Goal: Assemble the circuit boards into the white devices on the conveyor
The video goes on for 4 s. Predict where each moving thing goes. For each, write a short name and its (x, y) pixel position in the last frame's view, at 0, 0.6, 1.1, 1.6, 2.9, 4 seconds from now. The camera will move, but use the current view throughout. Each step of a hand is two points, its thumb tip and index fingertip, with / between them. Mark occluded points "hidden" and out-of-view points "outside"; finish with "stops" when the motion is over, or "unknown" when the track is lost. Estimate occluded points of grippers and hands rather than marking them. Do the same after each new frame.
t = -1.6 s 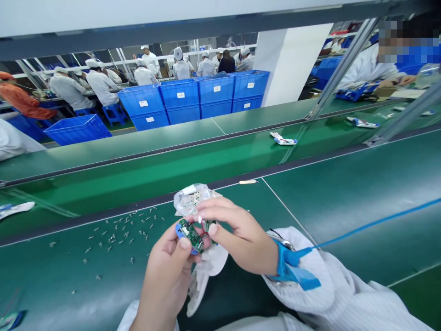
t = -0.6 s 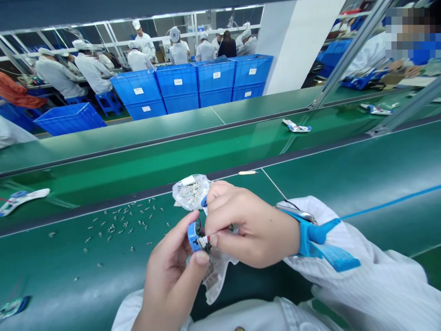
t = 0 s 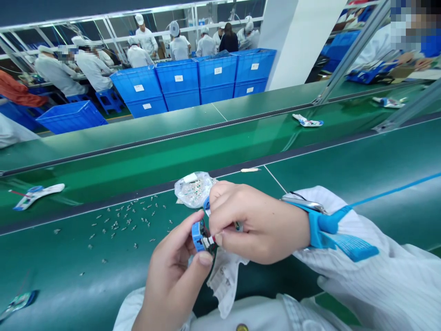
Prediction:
white device shell with circuit board: (222, 259) (220, 257) (213, 246) (212, 243) (296, 127) (296, 127)
left hand: (209, 248)/(204, 213) (207, 238)/(195, 212) (198, 230)/(188, 210) (200, 233)/(193, 209) outside unknown
right hand: (219, 230)/(236, 250) (212, 231)/(229, 250) (204, 226)/(197, 239) (209, 230)/(198, 241) (245, 197)/(247, 194) (233, 206)/(232, 209)

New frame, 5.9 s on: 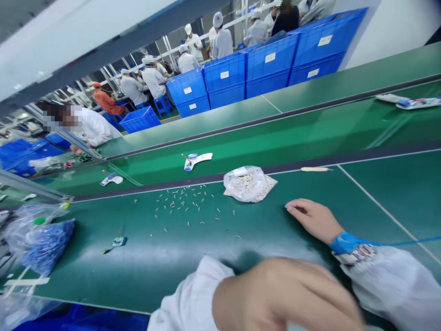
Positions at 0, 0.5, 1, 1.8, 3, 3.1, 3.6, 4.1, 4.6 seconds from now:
white device shell with circuit board: (197, 161) (197, 161) (197, 161) (197, 161) (281, 264) (286, 272) (281, 250) (265, 258) (248, 221)
right hand: (288, 207)/(285, 210) (288, 206)/(284, 209) (289, 207)/(286, 210) (247, 154)/(248, 150) (312, 230)/(304, 232) (321, 239)/(313, 242) (335, 302)/(293, 276) (267, 228)/(271, 238) (255, 222)/(263, 229)

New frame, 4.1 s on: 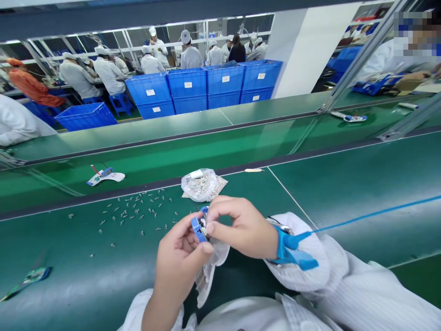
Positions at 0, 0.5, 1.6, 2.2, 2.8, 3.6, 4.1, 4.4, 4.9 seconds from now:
white device shell with circuit board: (212, 252) (197, 218) (201, 180) (224, 170) (238, 157) (245, 151) (243, 160) (239, 168) (262, 118)
left hand: (213, 240)/(203, 216) (206, 227)/(199, 207) (198, 179)/(196, 170) (218, 172)/(216, 159) (217, 175)/(218, 163) (225, 184)/(223, 166) (230, 198)/(221, 186) (230, 196)/(212, 173) (216, 196)/(206, 219)
right hand: (207, 222)/(211, 230) (201, 220)/(208, 225) (200, 181)/(200, 189) (236, 159)/(235, 171) (228, 177)/(238, 190) (230, 179)/(245, 189) (235, 185)/(260, 185) (228, 179)/(238, 191) (211, 149)/(214, 147)

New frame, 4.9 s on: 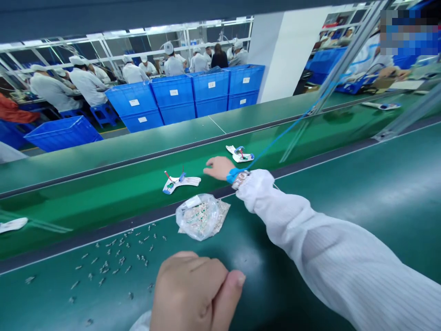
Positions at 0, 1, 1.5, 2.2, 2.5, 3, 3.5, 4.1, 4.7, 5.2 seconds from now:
white device shell with circuit board: (181, 182) (190, 227) (199, 231) (194, 228) (220, 241) (215, 236) (199, 222) (221, 238) (263, 230) (265, 231)
left hand: (227, 264)/(217, 306) (209, 238)/(218, 230) unknown
right hand: (206, 167)/(209, 164) (212, 197)/(212, 204) (219, 191)/(216, 190) (223, 219)/(211, 215) (207, 220)/(211, 228) (219, 189)/(210, 188) (200, 241)/(190, 250) (214, 208)/(222, 232) (225, 232)/(257, 236) (228, 228)/(255, 239)

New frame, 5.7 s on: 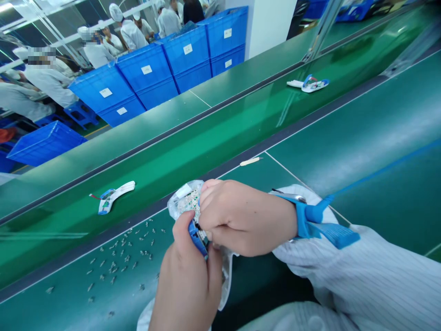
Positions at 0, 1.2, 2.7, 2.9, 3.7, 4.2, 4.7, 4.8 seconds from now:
white device shell with circuit board: (116, 196) (116, 196) (197, 263) (205, 262) (190, 258) (197, 253) (196, 252) (196, 256)
left hand: (206, 236)/(194, 214) (228, 253)/(224, 219) unknown
right hand: (209, 229)/(233, 233) (188, 136)/(191, 134) outside/(216, 301) (240, 315)/(217, 294) (183, 229)/(190, 237) (192, 195)/(185, 195) (183, 217)/(193, 229) (186, 214)/(190, 226)

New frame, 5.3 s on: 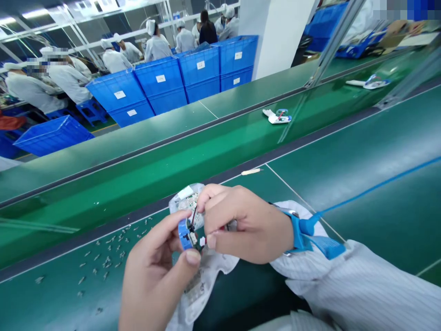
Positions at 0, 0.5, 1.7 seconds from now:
white device shell with circuit board: (208, 261) (217, 269) (218, 265)
left hand: (200, 240)/(190, 212) (203, 248)/(200, 215) (212, 249)/(201, 226)
right hand: (205, 233)/(232, 249) (215, 234)/(247, 236) (217, 243)/(245, 253)

